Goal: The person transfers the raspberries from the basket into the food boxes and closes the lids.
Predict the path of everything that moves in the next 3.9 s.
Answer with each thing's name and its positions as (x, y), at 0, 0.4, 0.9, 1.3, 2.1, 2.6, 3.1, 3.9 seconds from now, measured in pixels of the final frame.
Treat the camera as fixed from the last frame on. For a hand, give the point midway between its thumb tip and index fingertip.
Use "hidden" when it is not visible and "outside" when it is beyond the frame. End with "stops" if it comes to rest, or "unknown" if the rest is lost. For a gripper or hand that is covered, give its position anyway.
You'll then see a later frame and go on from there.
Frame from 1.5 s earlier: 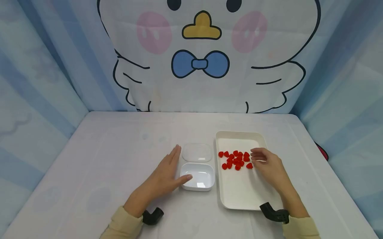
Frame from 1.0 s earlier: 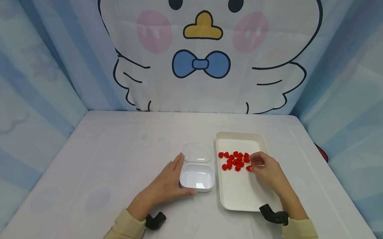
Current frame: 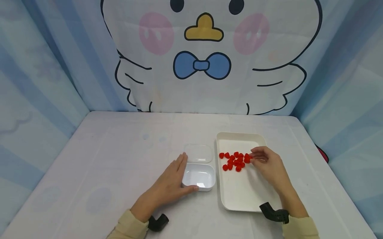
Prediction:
red raspberry: (250, 157) (242, 155) (224, 155) (212, 159) (200, 170) (205, 179) stops
right hand: (251, 154) (243, 151) (226, 151) (215, 154) (203, 165) (203, 166) (214, 159) (243, 152)

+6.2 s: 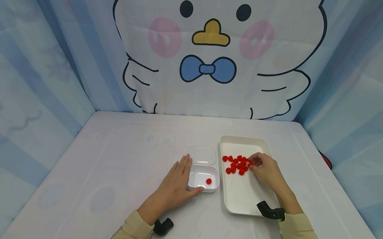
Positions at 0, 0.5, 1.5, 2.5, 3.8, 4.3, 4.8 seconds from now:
red raspberry: (250, 163) (251, 164) (243, 160) (219, 162) (192, 183) stops
right hand: (250, 163) (250, 163) (244, 157) (222, 160) (202, 171) (207, 167) (221, 161)

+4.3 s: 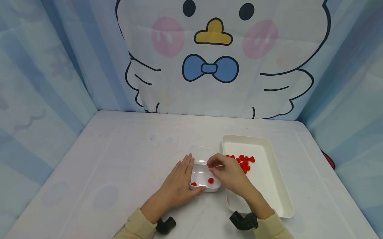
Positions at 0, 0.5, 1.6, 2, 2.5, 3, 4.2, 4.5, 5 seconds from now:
red raspberry: (248, 168) (248, 168) (248, 168) (248, 168) (247, 168) (247, 167) (246, 159) (243, 158) (234, 157)
right hand: (210, 166) (224, 160) (245, 158) (249, 160) (248, 165) (247, 166) (246, 158) (243, 156) (236, 155)

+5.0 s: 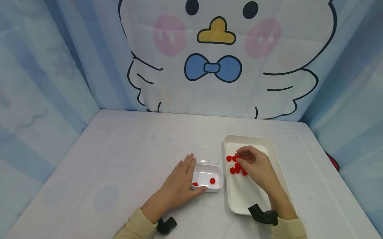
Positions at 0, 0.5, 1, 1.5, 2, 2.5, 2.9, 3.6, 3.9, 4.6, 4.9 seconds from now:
red raspberry: (236, 157) (228, 157) (219, 160) (210, 166) (205, 172) (206, 179) (205, 184) stops
right hand: (238, 155) (229, 156) (220, 158) (210, 165) (205, 170) (205, 172) (208, 169) (223, 161) (231, 159) (244, 158) (246, 160)

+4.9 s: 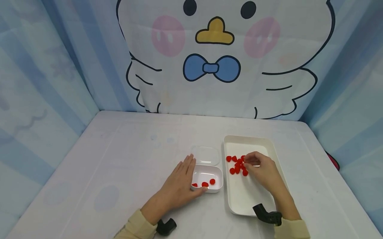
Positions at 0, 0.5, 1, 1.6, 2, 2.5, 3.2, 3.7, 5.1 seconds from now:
red raspberry: (243, 167) (243, 167) (243, 166) (243, 167) (243, 167) (244, 167) (242, 163) (239, 161) (217, 164)
right hand: (245, 161) (245, 165) (244, 165) (243, 165) (243, 166) (243, 165) (243, 161) (240, 159) (217, 162)

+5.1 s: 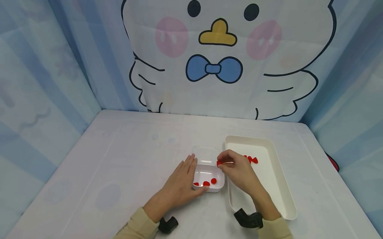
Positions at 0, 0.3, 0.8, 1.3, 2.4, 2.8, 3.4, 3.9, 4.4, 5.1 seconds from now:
red raspberry: (219, 163) (212, 166) (206, 172) (197, 173) stops
right hand: (219, 162) (212, 164) (206, 171) (205, 173) (217, 164) (224, 162) (238, 162) (245, 161) (248, 163) (248, 167)

